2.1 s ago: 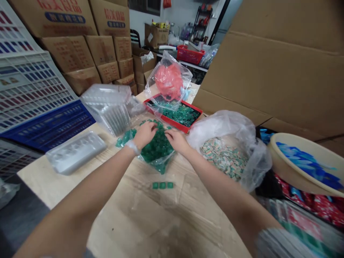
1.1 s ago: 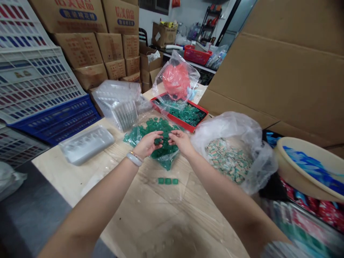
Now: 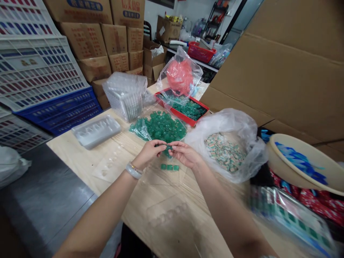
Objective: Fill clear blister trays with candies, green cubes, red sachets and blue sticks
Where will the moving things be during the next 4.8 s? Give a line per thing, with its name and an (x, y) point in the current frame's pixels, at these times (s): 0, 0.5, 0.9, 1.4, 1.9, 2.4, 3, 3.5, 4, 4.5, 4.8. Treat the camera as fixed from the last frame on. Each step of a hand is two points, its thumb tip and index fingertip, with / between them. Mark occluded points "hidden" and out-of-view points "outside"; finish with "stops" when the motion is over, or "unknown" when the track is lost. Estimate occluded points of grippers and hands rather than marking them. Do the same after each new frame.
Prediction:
green cube: (168, 148) (164, 154) (166, 159) (160, 165) (155, 170) (155, 170) (155, 170) (155, 170) (155, 170) hidden hidden
left hand: (167, 146)/(168, 145) (159, 153)/(165, 150) (147, 161)/(150, 157) (151, 178)/(157, 177) (149, 183)/(155, 184) (148, 180)/(155, 178) (153, 161)/(154, 161) (140, 173)/(139, 172) (146, 176)/(148, 171) (138, 182)/(144, 171) (141, 179)/(146, 173)
right hand: (172, 147)/(171, 144) (168, 156)/(169, 153) (163, 163)/(162, 158) (154, 169)/(155, 170) (162, 163)/(163, 165) (170, 137)/(169, 139) (160, 154)/(153, 149) (155, 161)/(151, 162) (158, 156)/(157, 156) (150, 164)/(146, 162) (147, 173)/(147, 169)

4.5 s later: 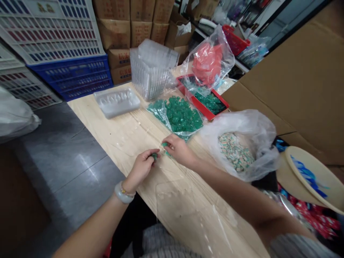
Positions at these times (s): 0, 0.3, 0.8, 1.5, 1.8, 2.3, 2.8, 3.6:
green cube: hidden hidden (154, 149) (142, 126) (143, 127) (146, 129) stops
green cube: hidden hidden hidden (128, 131) (133, 130) (142, 137) (146, 142) (142, 143)
left hand: (154, 159)/(160, 150) (156, 157)/(161, 153) (155, 146)/(158, 149) (129, 131)/(129, 124) (134, 130)/(130, 125) (139, 133)/(138, 132) (144, 141)/(145, 133) (140, 141)/(142, 144)
right hand: (166, 145)/(162, 143) (161, 153)/(161, 149) (157, 149)/(154, 145) (140, 126)/(141, 125) (141, 127)/(140, 125) (143, 134)/(143, 136) (147, 140)/(146, 141) (140, 145)/(137, 141)

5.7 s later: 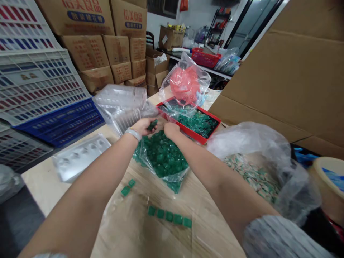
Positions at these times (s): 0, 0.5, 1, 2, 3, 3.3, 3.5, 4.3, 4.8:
green cube: hidden hidden hidden hidden hidden (151, 186) (141, 198) (106, 219) (121, 201)
left hand: (155, 120)/(159, 124) (134, 159)/(135, 156) (129, 213)/(135, 199) (145, 189)/(150, 179) (154, 177)/(157, 172) (150, 188)/(153, 180) (144, 197)/(145, 193) (89, 244)/(98, 236) (85, 238)/(94, 220)
right hand: (165, 128)/(164, 128) (150, 154)/(152, 148) (135, 208)/(131, 198) (150, 193)/(152, 192) (176, 177)/(178, 180) (206, 116)/(206, 115) (208, 119)/(207, 119) (105, 231)/(104, 222) (122, 203)/(118, 196)

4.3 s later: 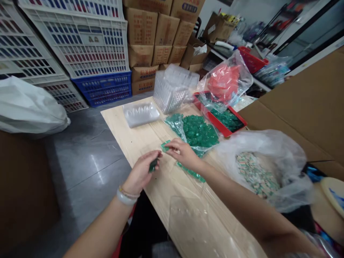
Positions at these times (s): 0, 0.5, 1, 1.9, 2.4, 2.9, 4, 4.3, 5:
green cube: hidden (151, 152) (170, 142) (164, 142) (163, 141) (160, 145) (162, 145) (162, 145) (165, 145)
left hand: (159, 154)/(161, 153) (153, 152)/(152, 148) (170, 145)/(169, 139) (166, 141)/(163, 142) (156, 137)/(153, 142) (155, 140)/(153, 145) (183, 130)/(183, 131) (164, 147)/(165, 145) (164, 148)/(166, 146)
right hand: (164, 153)/(162, 150) (163, 149)/(160, 145) (173, 147)/(170, 144) (165, 144)/(159, 141) (164, 141)/(161, 140) (162, 145)/(161, 146) (205, 127)/(201, 128) unknown

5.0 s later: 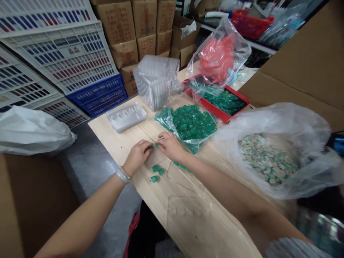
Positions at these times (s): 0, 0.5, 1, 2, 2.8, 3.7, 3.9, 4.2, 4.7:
green cube: (154, 178) (154, 178) (150, 171) (142, 156) (143, 154) (140, 157) stops
left hand: (152, 149)/(155, 146) (151, 160)/(154, 152) (143, 173)/(145, 168) (143, 158)/(144, 153) (144, 159)/(143, 151) (142, 160)/(143, 151) stops
right hand: (159, 146)/(156, 145) (164, 164)/(161, 163) (164, 173)/(156, 168) (145, 153)/(146, 151) (148, 156)/(144, 148) (148, 153)/(149, 149) (148, 153)/(150, 148) (146, 152)/(147, 150) (145, 154)/(146, 153)

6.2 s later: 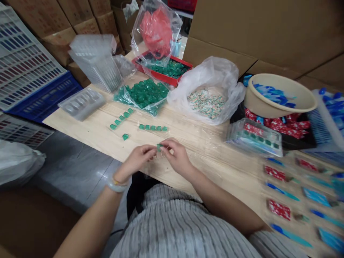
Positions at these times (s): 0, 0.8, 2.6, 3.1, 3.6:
green cube: (159, 147) (166, 155) hidden hidden (170, 141)
left hand: (152, 148)/(152, 151) (170, 155)/(169, 156) (150, 75)/(148, 76) (150, 71)/(151, 73) (166, 82)/(166, 84)
right hand: (165, 146)/(163, 145) (171, 158)/(166, 151) (153, 78)/(150, 80) (151, 76)/(150, 74) (166, 84)/(166, 84)

